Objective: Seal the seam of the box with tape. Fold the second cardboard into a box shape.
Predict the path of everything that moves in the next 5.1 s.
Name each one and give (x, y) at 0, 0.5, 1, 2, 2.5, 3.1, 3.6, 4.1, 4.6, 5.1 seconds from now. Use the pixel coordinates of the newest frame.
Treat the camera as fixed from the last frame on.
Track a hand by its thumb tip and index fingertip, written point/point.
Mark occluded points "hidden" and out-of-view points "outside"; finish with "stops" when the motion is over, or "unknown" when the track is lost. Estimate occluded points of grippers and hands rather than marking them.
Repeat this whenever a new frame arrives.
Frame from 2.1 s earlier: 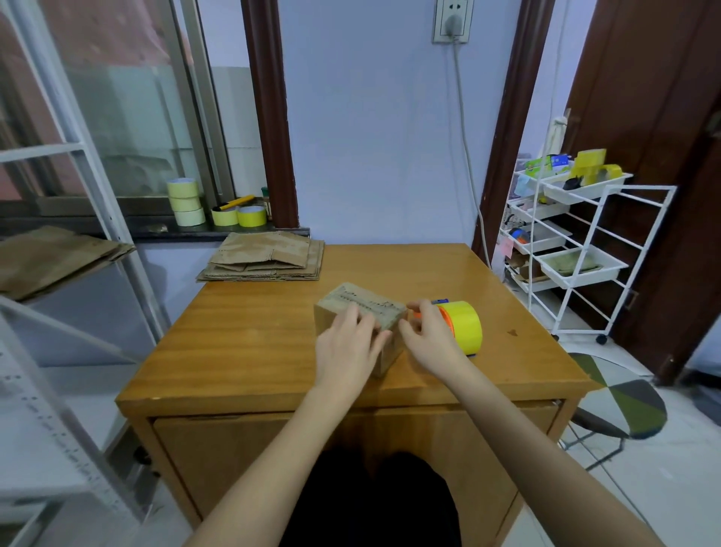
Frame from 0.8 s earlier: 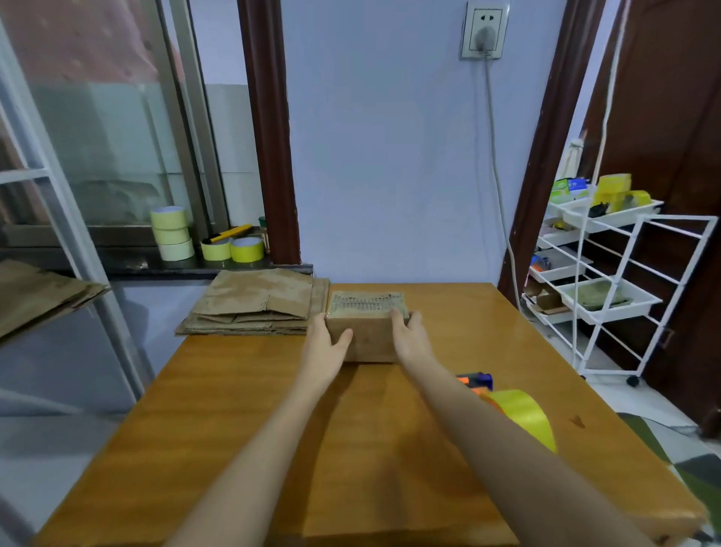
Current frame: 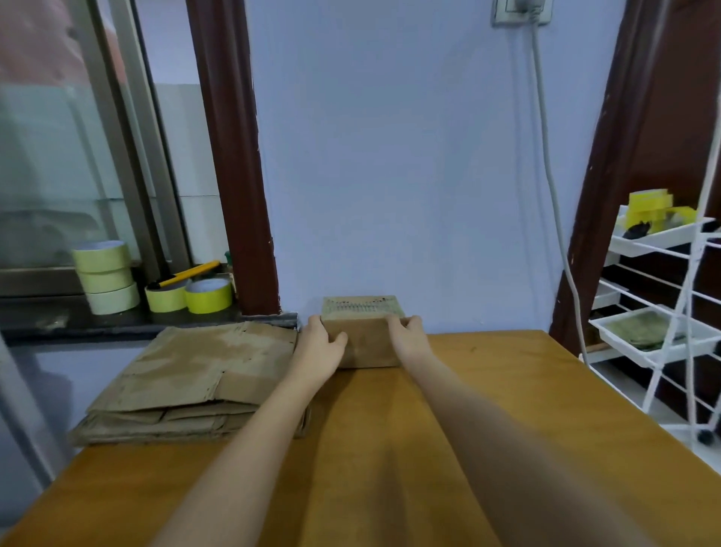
foldable brown cardboard box: (197, 368) (197, 368) (200, 368) (198, 365) (241, 496) outside outside outside outside outside
left hand: (343, 331)/(330, 322) (311, 321)/(288, 293) (131, 368)/(109, 355) (145, 362)/(132, 359) (170, 453)/(136, 502) outside outside outside outside outside
right hand: (391, 313)/(398, 323) (391, 298)/(405, 297) (263, 330)/(279, 332) (248, 340)/(287, 334) (329, 405)/(374, 411) outside outside outside outside outside

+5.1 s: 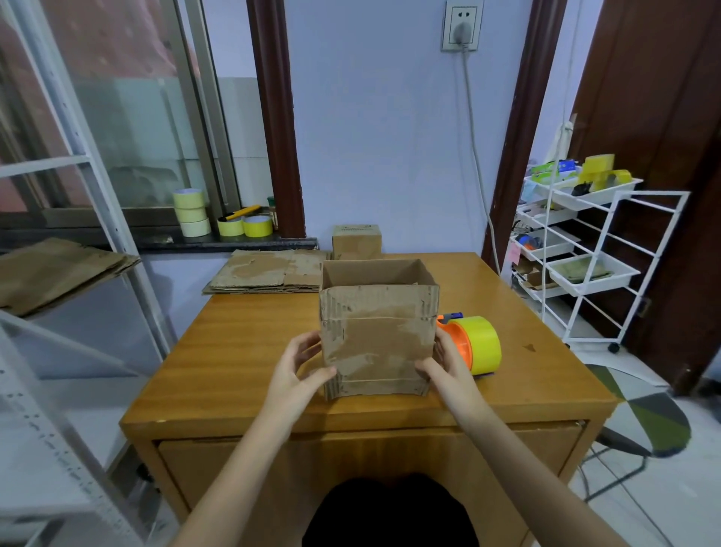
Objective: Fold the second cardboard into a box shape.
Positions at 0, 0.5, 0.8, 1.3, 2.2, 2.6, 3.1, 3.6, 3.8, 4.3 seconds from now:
left hand: (336, 365)/(324, 333) (304, 291)/(309, 276) (326, 278)/(325, 274) (353, 320)/(340, 279) (350, 339)/(344, 290) (342, 298)/(343, 295) (330, 297)/(325, 270) (328, 296)/(326, 259) (325, 297)/(327, 283) (328, 290)/(321, 295)
right hand: (415, 361)/(418, 322) (434, 281)/(434, 266) (417, 273)/(418, 268) (418, 320)/(419, 278) (408, 356)/(405, 297) (422, 304)/(411, 297) (412, 302)/(429, 259) (407, 298)/(414, 265) (409, 298)/(412, 284) (400, 286)/(412, 290)

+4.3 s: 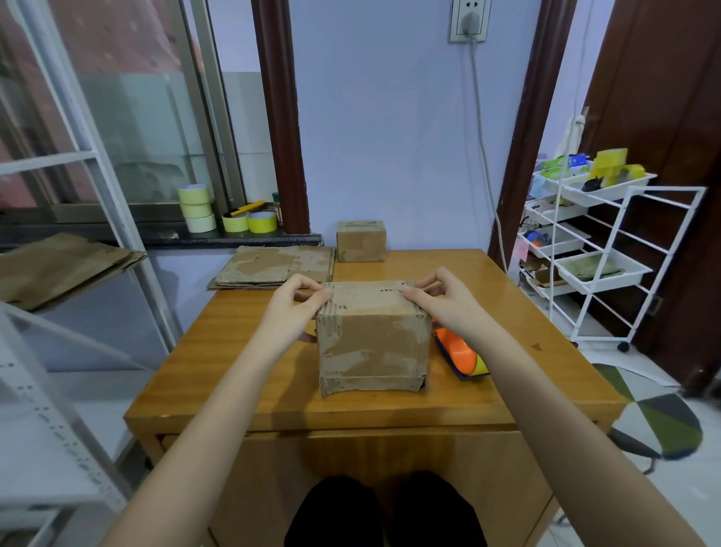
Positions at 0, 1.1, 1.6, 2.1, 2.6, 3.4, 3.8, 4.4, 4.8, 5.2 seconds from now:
left hand: (330, 287)/(323, 292) (324, 362)/(315, 316) (329, 369)/(314, 314) (313, 377)/(324, 358) (302, 341)/(312, 325) (336, 311)/(321, 277) (352, 333)/(323, 285) (330, 325)/(325, 285) (328, 321)/(344, 288) (359, 327)/(349, 297)
right hand: (403, 283)/(416, 288) (406, 355)/(405, 331) (407, 332)/(411, 330) (405, 383)/(417, 337) (439, 340)/(425, 322) (404, 332)/(420, 281) (396, 354)/(424, 287) (395, 356)/(421, 290) (395, 355)/(412, 297) (397, 354)/(404, 305)

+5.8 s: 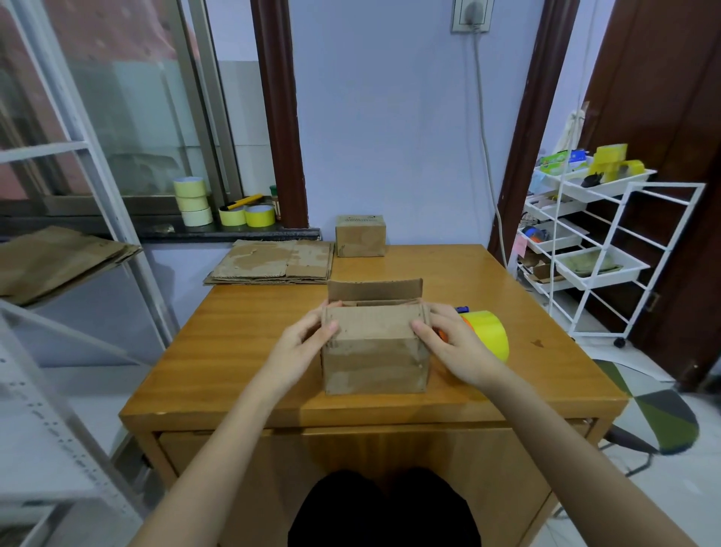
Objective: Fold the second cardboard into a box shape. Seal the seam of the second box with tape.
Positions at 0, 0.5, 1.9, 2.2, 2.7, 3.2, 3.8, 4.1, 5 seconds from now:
foldable brown cardboard box: (375, 343) (376, 344) (402, 342) (402, 342) (402, 343) (393, 349) (394, 350) (390, 349) (394, 343)
blue and orange tape dispenser with yellow tape: (479, 334) (479, 334) (482, 341) (479, 328) (484, 241) (405, 258) (411, 271) (408, 270) (409, 258)
left hand: (339, 314)/(349, 304) (336, 320)/(324, 275) (359, 314)/(368, 303) (359, 314)/(369, 303) (360, 316)/(370, 302) (364, 321)/(353, 292) (396, 314)/(368, 292) (390, 307)/(364, 280) (358, 291)/(355, 272)
right hand: (413, 323)/(398, 323) (410, 325)/(427, 273) (483, 370)/(481, 354) (480, 360)/(478, 343) (483, 205)/(490, 222) (431, 223)/(427, 232) (423, 248)/(440, 259) (415, 251)/(444, 258) (411, 250)/(444, 238)

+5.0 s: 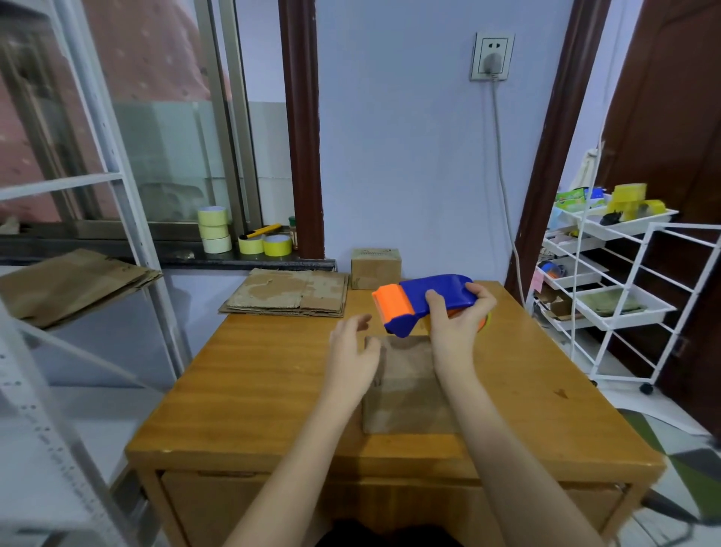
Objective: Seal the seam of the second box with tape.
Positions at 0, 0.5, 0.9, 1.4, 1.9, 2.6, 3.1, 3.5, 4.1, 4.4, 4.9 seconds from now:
blue and orange tape dispenser with yellow tape: (428, 302) (433, 302) (433, 302) (434, 302) (429, 304) (443, 310) (437, 310) (436, 310) (433, 315) (429, 318) (420, 317)
left hand: (374, 332)/(371, 311) (378, 314)/(390, 317) (396, 322)/(410, 317) (399, 325)/(402, 321) (378, 319)/(386, 325) (378, 307)/(379, 333) (368, 315)/(370, 331) (365, 311)/(368, 333) (348, 326)/(356, 343) (351, 325)/(354, 345) (350, 338)/(355, 357)
right hand: (429, 293)/(463, 282) (434, 293)/(470, 284) (439, 293)/(473, 284) (439, 293)/(474, 285) (432, 293)/(466, 281) (441, 297)/(476, 284) (433, 297)/(464, 282) (428, 300)/(462, 280) (415, 308)/(448, 285) (405, 312)/(436, 285) (390, 316)/(416, 286)

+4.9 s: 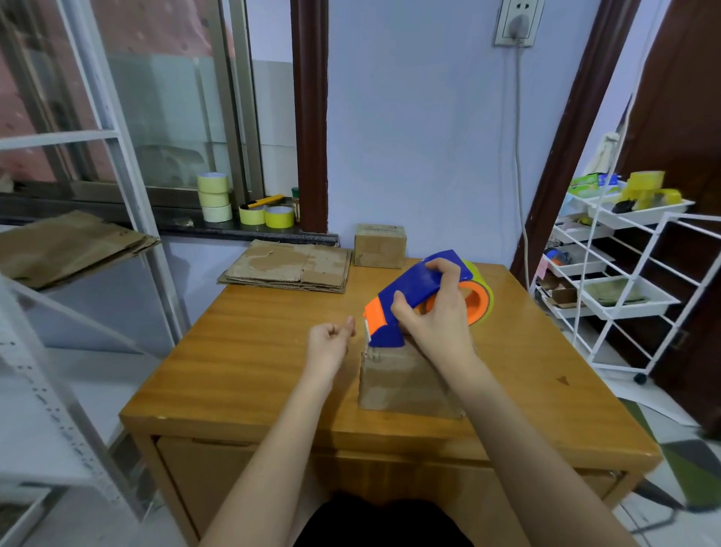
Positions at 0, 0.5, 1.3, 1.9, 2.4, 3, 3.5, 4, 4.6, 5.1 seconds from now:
foldable brown cardboard box: (407, 373) (407, 373) (408, 372) (414, 373) (414, 372) (423, 371) (426, 370) (422, 372) (426, 363) (407, 367)
blue and orange tape dispenser with yellow tape: (426, 295) (427, 296) (429, 299) (430, 299) (433, 300) (450, 299) (454, 300) (445, 301) (499, 309) (475, 301)
left hand: (352, 315)/(355, 333) (351, 303)/(350, 323) (354, 332)/(358, 333) (400, 346)/(389, 327) (391, 341)/(368, 340) (402, 347)/(382, 307) (407, 344)/(392, 306) (397, 346)/(388, 317) (398, 347)/(385, 325) (379, 352)/(363, 330)
right hand: (395, 293)/(424, 263) (397, 294)/(428, 265) (405, 292)/(432, 268) (411, 288)/(439, 267) (422, 287)/(449, 267) (445, 285)/(474, 267) (451, 286)/(479, 268) (436, 288)/(465, 266) (499, 292)/(527, 280) (450, 290)/(471, 269)

